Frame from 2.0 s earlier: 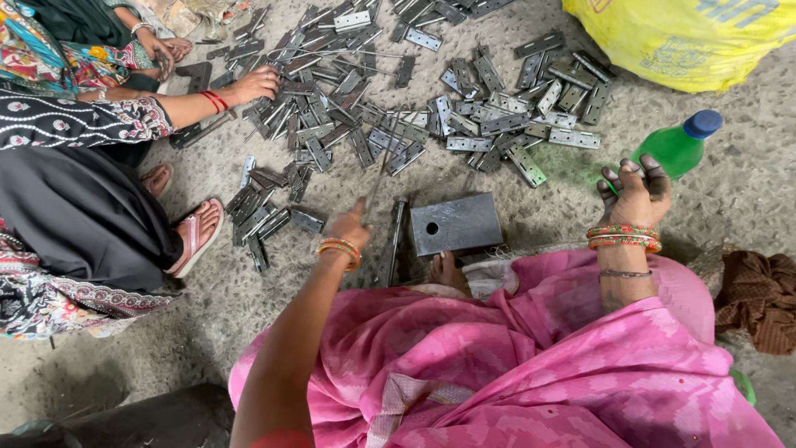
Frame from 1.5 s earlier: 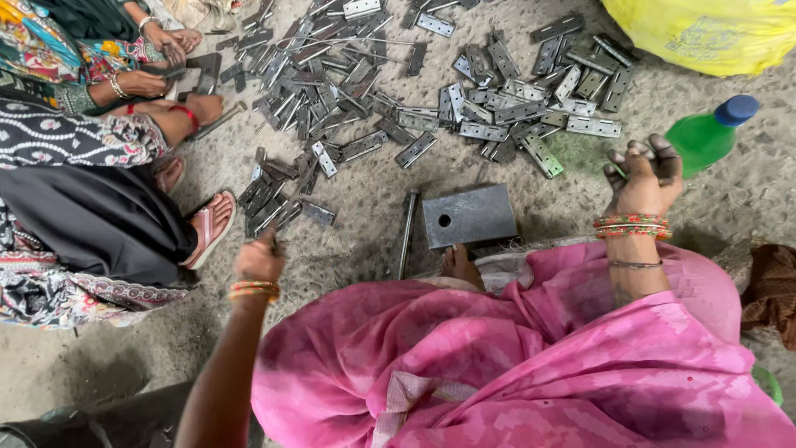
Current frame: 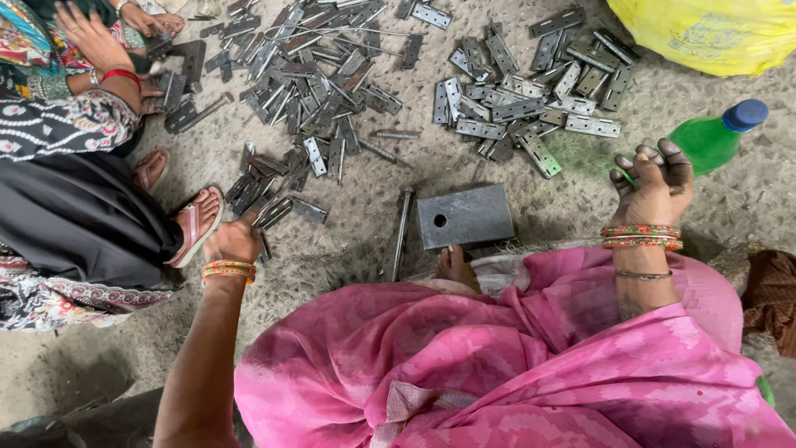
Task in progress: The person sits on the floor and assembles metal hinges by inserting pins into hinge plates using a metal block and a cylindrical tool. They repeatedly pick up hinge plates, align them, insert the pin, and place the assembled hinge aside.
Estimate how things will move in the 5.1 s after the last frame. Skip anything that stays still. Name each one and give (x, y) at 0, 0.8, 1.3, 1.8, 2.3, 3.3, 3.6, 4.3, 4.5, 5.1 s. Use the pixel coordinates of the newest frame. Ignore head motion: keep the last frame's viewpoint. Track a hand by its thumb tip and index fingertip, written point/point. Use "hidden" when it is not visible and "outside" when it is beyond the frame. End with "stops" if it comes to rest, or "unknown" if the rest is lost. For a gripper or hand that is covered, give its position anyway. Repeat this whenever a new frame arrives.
long metal wire tongs: (274, 197) (285, 196) (302, 187) (328, 215) (245, 248) (441, 91) (446, 141) (322, 191) (324, 198) (332, 193)
left hand: (259, 231)/(259, 212) (270, 236)/(260, 218) (291, 216)/(285, 198) (278, 264)/(277, 245) (213, 286)/(208, 270) (417, 130)/(414, 113) (429, 178)/(424, 163) (323, 231)/(309, 201) (320, 240)/(308, 215) (416, 203)/(422, 188)
right hand: (644, 156)/(666, 146) (638, 155)/(660, 144) (645, 156)/(666, 144) (645, 154)/(668, 141) (638, 160)/(658, 146) (620, 166)/(637, 152) (619, 164)/(637, 149) (648, 161)/(666, 148) (650, 160)/(666, 148) (583, 143)/(593, 134)

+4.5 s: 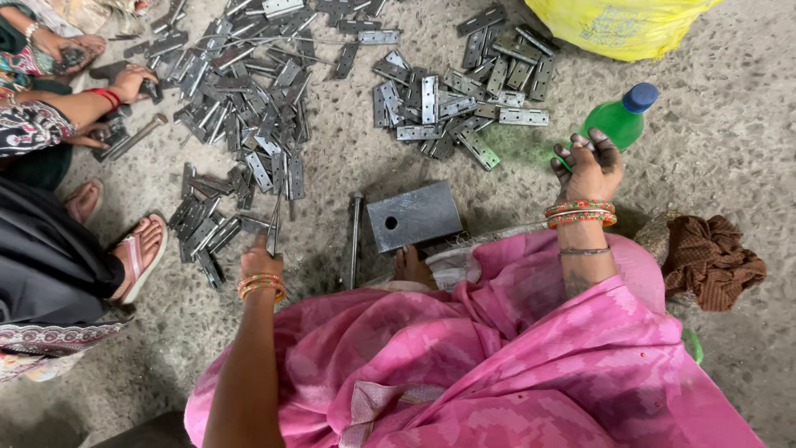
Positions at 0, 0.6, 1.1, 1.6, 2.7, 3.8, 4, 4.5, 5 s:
shiny steel hinge: (479, 149) (479, 149) (486, 161) (439, 142) (450, 180) (430, 204) (440, 206) (443, 208) (435, 214)
left hand: (279, 255)/(263, 231) (372, 206)/(376, 190) (475, 170)/(482, 159) (420, 166)/(420, 150) (441, 210)/(435, 194) (417, 230)/(421, 225) (423, 232)/(422, 226) (419, 225)/(415, 211) (402, 151)/(407, 132)
right hand: (580, 143)/(592, 131) (519, 133)/(528, 123) (513, 147)/(524, 135) (493, 151)/(504, 138) (435, 195)/(452, 198) (438, 217)/(432, 198) (450, 214)/(447, 192) (449, 220)/(452, 191) (445, 223)/(448, 203)

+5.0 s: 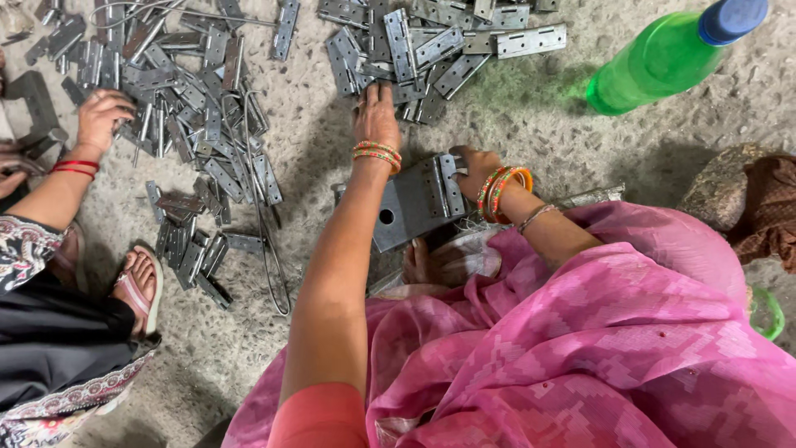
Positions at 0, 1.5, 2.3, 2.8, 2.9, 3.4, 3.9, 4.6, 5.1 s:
shiny steel hinge: (438, 188) (408, 217) stops
steel hinge: (383, 102) (356, 177) (396, 193) (426, 200) (428, 196) (440, 204) (436, 207) (399, 199) (384, 189)
left hand: (385, 102)/(386, 76) (376, 181)/(357, 173) (411, 183)/(394, 170) (457, 173)/(437, 164) (456, 177)/(436, 160) (440, 190)/(437, 181) (446, 181)/(451, 174) (411, 179)/(412, 175) (405, 186)/(400, 190)
right hand: (452, 176)/(452, 150) (455, 140)/(445, 117) (413, 154)/(413, 142) (444, 158)/(440, 149) (445, 161)/(442, 147) (449, 169)/(441, 159) (463, 179)/(453, 172) (479, 148)/(481, 126) (443, 169)/(449, 143)

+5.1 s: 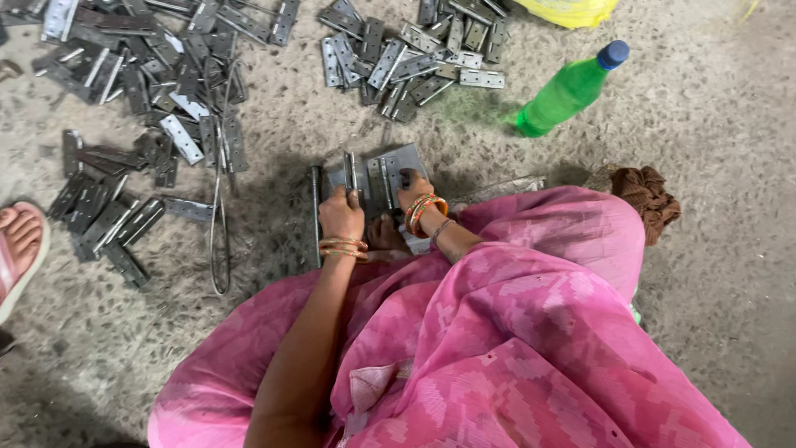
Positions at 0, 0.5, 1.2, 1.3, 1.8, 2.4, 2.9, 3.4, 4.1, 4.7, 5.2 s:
steel hinge: (350, 178) (368, 185) (373, 186) (372, 186) (370, 174) (370, 174) (381, 180) (370, 185) (360, 169) stops
steel hinge: hidden hidden (469, 103) (468, 106) (390, 129) (390, 158) (358, 164) (351, 180) (395, 168) stops
left hand: (356, 192)/(349, 197) (375, 217)/(377, 212) (387, 211)/(381, 201) (386, 209)/(381, 198) (386, 178)/(372, 170) (400, 181)/(395, 170) (370, 177)/(369, 176) (355, 197)/(341, 185) (398, 183)/(381, 178) (380, 195)/(377, 186) (380, 198)/(379, 181)
right hand: (394, 179)/(400, 159) (446, 127)/(453, 107) (479, 110)/(479, 76) (475, 117)/(476, 99) (372, 136)/(383, 119) (377, 160)/(380, 153) (388, 168)/(385, 165) (392, 174)/(386, 162) (394, 164)/(394, 158) (397, 166)/(392, 159) (391, 169)/(385, 152)

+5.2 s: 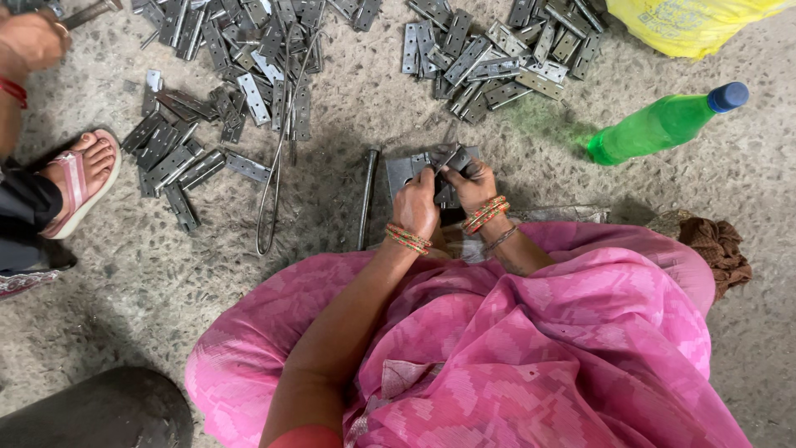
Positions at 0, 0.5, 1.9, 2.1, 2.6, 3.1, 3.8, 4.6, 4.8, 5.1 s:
steel hinge: (450, 167) (457, 177) (416, 182) (418, 183) (418, 185) (416, 186) (401, 185) stops
steel hinge: hidden hidden (500, 102) (500, 102) (500, 109) (489, 114) (451, 156) (431, 145) (421, 117) (440, 128)
left hand: (426, 194)/(429, 177) (442, 196)/(442, 193) (426, 207)/(415, 191) (426, 208)/(415, 198) (425, 205)/(416, 196) (420, 198)/(409, 191) (448, 181)/(443, 176) (433, 156)/(424, 152) (424, 140)/(413, 137) (438, 154)/(424, 144)
right hand: (443, 168)/(442, 149) (467, 184)/(460, 176) (507, 114)/(509, 86) (513, 115)/(505, 81) (503, 124)/(500, 92) (488, 117)/(489, 102) (449, 144)/(451, 141) (472, 156)/(467, 146) (468, 158)/(465, 147) (466, 162)/(463, 152)

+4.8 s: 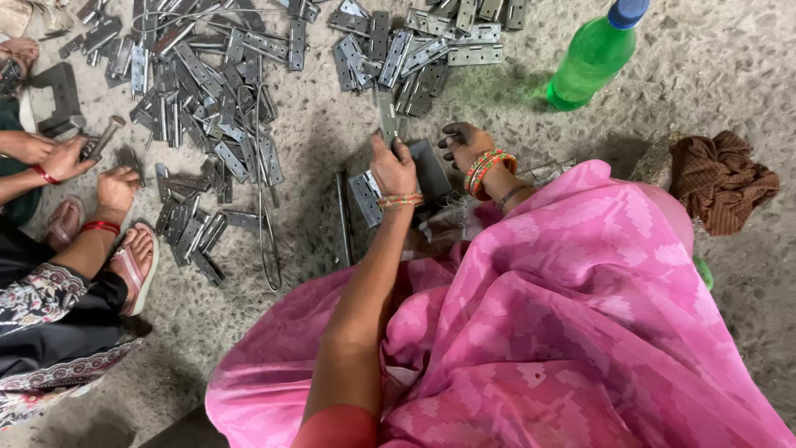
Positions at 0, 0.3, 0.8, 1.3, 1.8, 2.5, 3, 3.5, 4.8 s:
shiny steel hinge: (399, 175) (399, 175) (399, 175) (399, 175) (399, 175) (399, 175) (399, 175) (399, 175) (421, 128)
steel hinge: (373, 185) (373, 185) (373, 185) (373, 185) (373, 185) (373, 185) (373, 185) (408, 177) (412, 126)
steel hinge: (366, 199) (366, 199) (366, 199) (366, 199) (366, 199) (366, 199) (377, 182) (396, 178) (422, 122)
steel hinge: (388, 118) (409, 122) (437, 151) (430, 161) (438, 161) (441, 153) (474, 151) (471, 159) (441, 123)
left hand: (401, 138)/(390, 138) (418, 147)/(402, 142) (434, 167)/(425, 156) (425, 174)/(426, 175) (424, 172)/(421, 172) (426, 166)/(428, 164) (392, 186)/(367, 177) (415, 187)/(391, 169) (426, 157)/(411, 129)
right hand: (450, 140)/(445, 131) (450, 145)/(445, 135) (430, 143)/(440, 142) (434, 155)/(434, 143) (437, 158)/(433, 150) (444, 138)/(440, 131) (473, 137)/(482, 136) (472, 145)/(483, 147) (421, 138)/(427, 109)

